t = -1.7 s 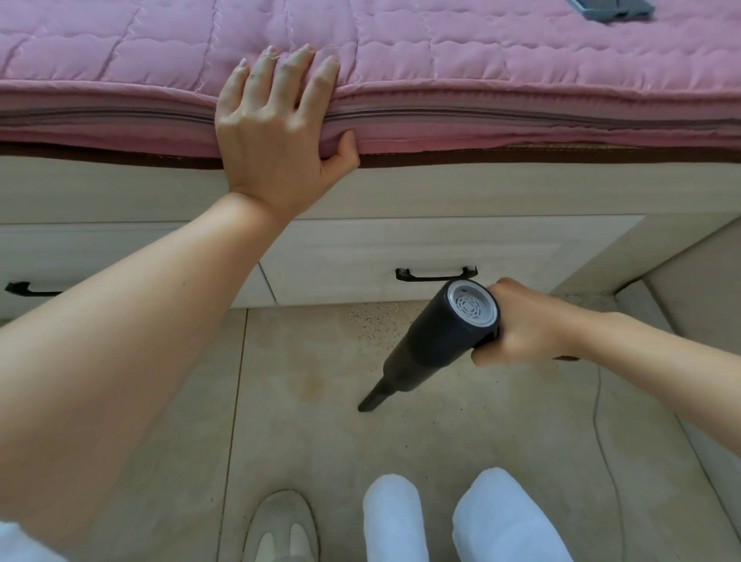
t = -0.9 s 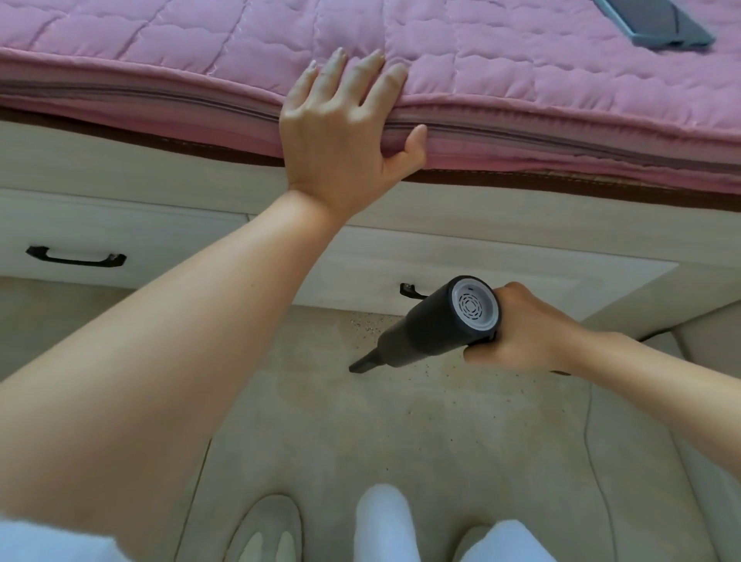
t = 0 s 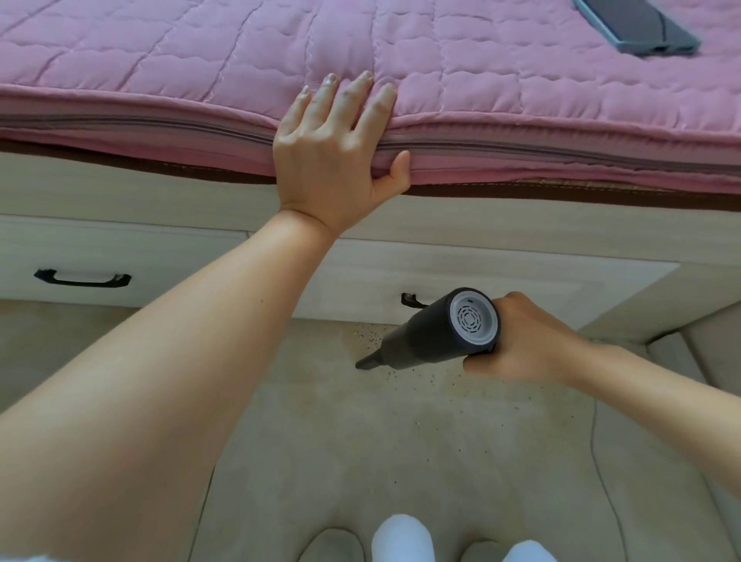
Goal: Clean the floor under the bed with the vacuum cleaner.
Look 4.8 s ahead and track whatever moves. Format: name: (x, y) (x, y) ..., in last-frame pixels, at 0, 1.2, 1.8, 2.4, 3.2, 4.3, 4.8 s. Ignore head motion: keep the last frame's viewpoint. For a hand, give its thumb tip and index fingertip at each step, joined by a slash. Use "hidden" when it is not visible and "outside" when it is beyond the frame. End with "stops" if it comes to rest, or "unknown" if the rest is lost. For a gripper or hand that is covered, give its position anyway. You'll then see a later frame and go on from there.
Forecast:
black handheld vacuum cleaner: (438, 333) (428, 341) (411, 336) (457, 328) (451, 332) (462, 340) (448, 338)
right hand: (475, 360)/(485, 345) (450, 367)/(444, 336) (427, 357)/(419, 322) (489, 363)/(490, 341) (487, 364)/(493, 345) (501, 372)/(512, 356) (485, 370)/(477, 351)

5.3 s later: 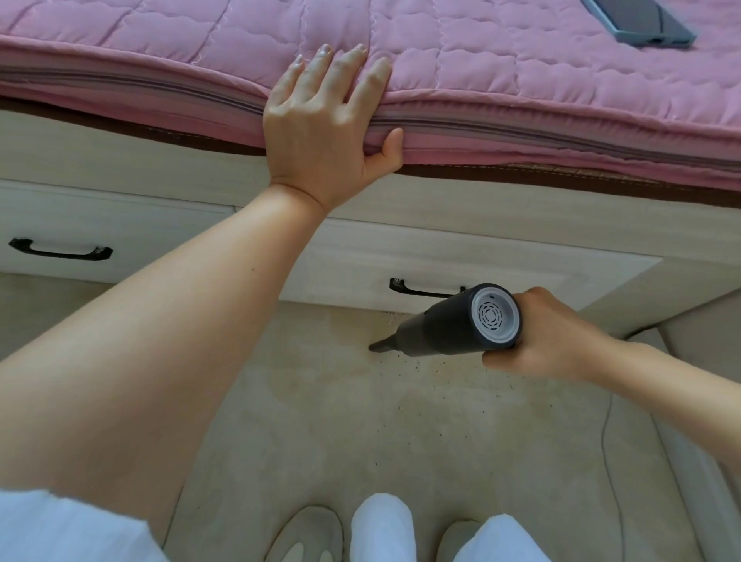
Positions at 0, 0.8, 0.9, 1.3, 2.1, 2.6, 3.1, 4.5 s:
black handheld vacuum cleaner: (455, 324) (452, 363) (452, 372) (449, 386) (472, 414) (477, 365) (470, 348) (511, 376)
left hand: (391, 115)/(372, 54) (391, 115)/(375, 51) (392, 116)/(373, 52) (389, 114)/(372, 52) (390, 117)/(373, 52) (390, 116)/(370, 54) (387, 115)/(371, 51) (438, 131)/(435, 63)
right hand: (495, 354)/(507, 339) (499, 392)/(499, 372) (499, 400)/(490, 383) (500, 410)/(503, 384) (527, 426)/(525, 395) (528, 387)/(519, 360) (516, 377)/(514, 359) (568, 398)/(571, 376)

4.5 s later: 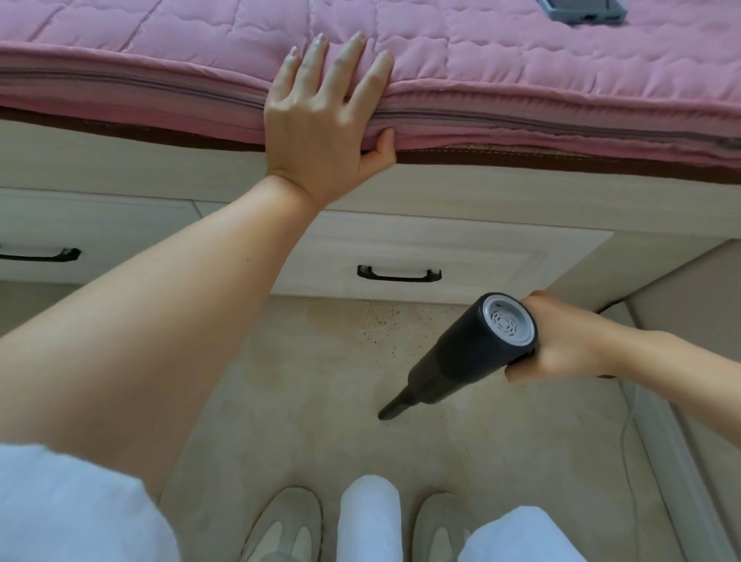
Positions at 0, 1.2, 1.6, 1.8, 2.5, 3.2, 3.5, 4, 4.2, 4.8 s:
black handheld vacuum cleaner: (465, 351) (448, 317) (444, 315) (441, 315) (425, 311) (435, 307) (458, 306) (460, 303) (456, 305) (451, 302)
right hand: (517, 368)/(519, 348) (486, 345)/(489, 326) (478, 345)/(484, 329) (476, 344)/(476, 327) (441, 338)/(437, 304) (452, 333)/(448, 298) (484, 337)/(482, 316) (490, 338)/(490, 321) (484, 338)/(481, 321) (481, 333)/(490, 316)

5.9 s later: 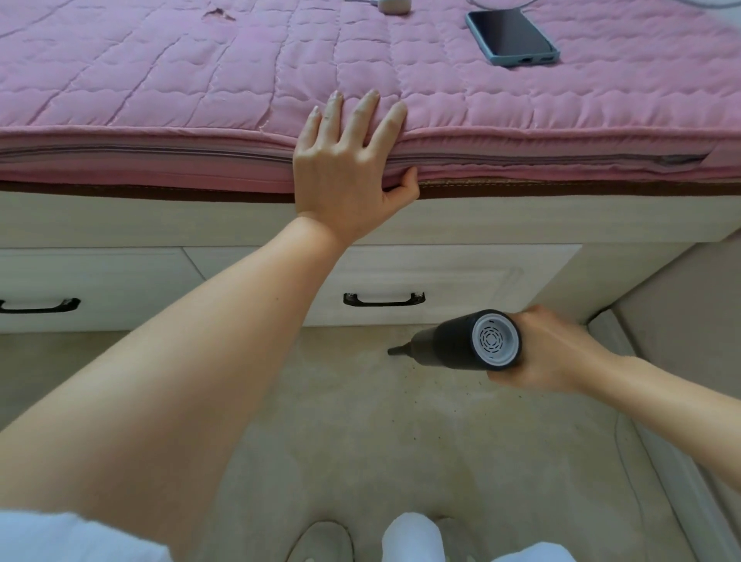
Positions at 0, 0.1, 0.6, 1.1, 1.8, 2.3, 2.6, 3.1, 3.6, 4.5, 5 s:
black handheld vacuum cleaner: (460, 343) (460, 347) (465, 386) (458, 380) (490, 400) (511, 387) (505, 369) (500, 354) (470, 341) (484, 340) (469, 341)
left hand: (403, 159)/(390, 106) (401, 159)/(385, 107) (399, 161)/(384, 111) (398, 160)/(384, 108) (399, 158)/(383, 109) (404, 154)/(388, 105) (452, 159)/(435, 107) (445, 161)/(431, 109) stops
right hand: (492, 373)/(479, 339) (491, 376)/(478, 336) (510, 406)/(514, 384) (503, 401)/(506, 382) (547, 421)/(545, 401) (565, 410)/(576, 389) (555, 396)/(556, 376) (536, 384)/(531, 366) (499, 374)/(494, 356) (514, 372)/(506, 349) (488, 367)/(485, 337)

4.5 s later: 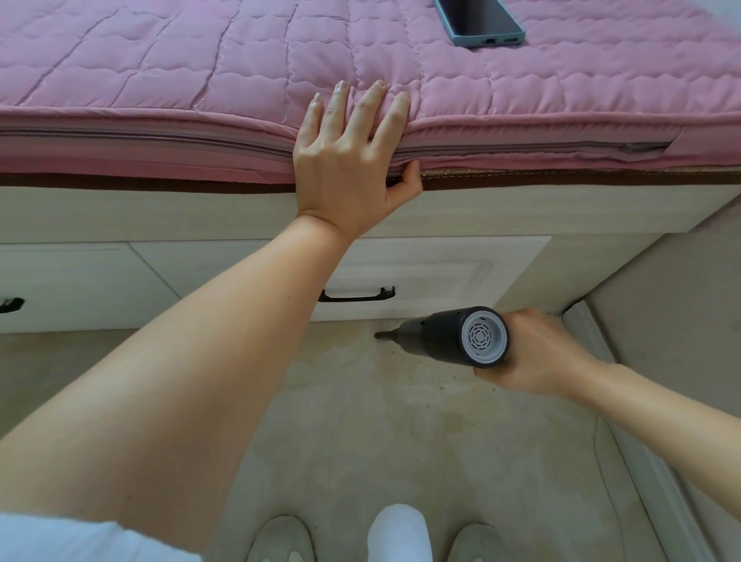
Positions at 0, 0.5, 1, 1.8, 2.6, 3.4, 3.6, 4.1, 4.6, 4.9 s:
black handheld vacuum cleaner: (449, 336) (435, 337) (466, 332) (455, 329) (475, 339) (480, 346) (487, 368) (471, 351) (488, 374) (504, 416)
right hand: (479, 368)/(470, 345) (454, 364)/(451, 332) (488, 361)/(480, 329) (482, 360)/(468, 325) (509, 369)/(509, 350) (521, 374)/(531, 356) (534, 388)/(527, 370) (511, 378)/(509, 361) (539, 394)/(534, 375) (562, 428)/(562, 401)

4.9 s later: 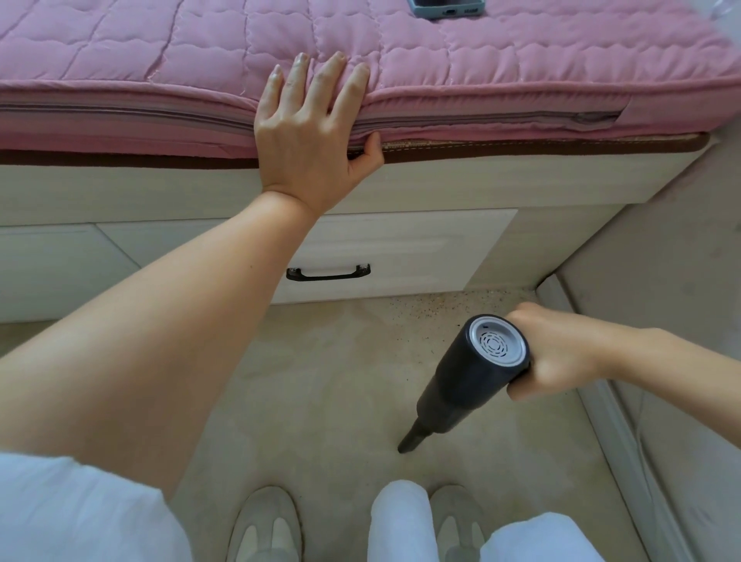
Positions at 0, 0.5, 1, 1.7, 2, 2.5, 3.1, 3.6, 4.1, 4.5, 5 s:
black handheld vacuum cleaner: (468, 378) (438, 380) (452, 388) (504, 369) (502, 355) (494, 344) (487, 299) (487, 293) (481, 295) (472, 288) (471, 289)
left hand: (365, 122)/(347, 64) (365, 119)/(347, 63) (367, 120)/(352, 58) (423, 121)/(416, 61) (421, 122)/(414, 61) (420, 119)/(413, 61) (423, 111)/(411, 56) (463, 109)/(443, 59) stops
right hand: (520, 385)/(520, 360) (488, 394)/(488, 372) (503, 397)/(505, 375) (562, 381)/(566, 356) (560, 369)/(561, 346) (547, 359)/(549, 338) (530, 319)/(526, 302) (527, 314)/(533, 297) (516, 321)/(517, 306) (502, 318)/(516, 302) (494, 315)/(493, 297)

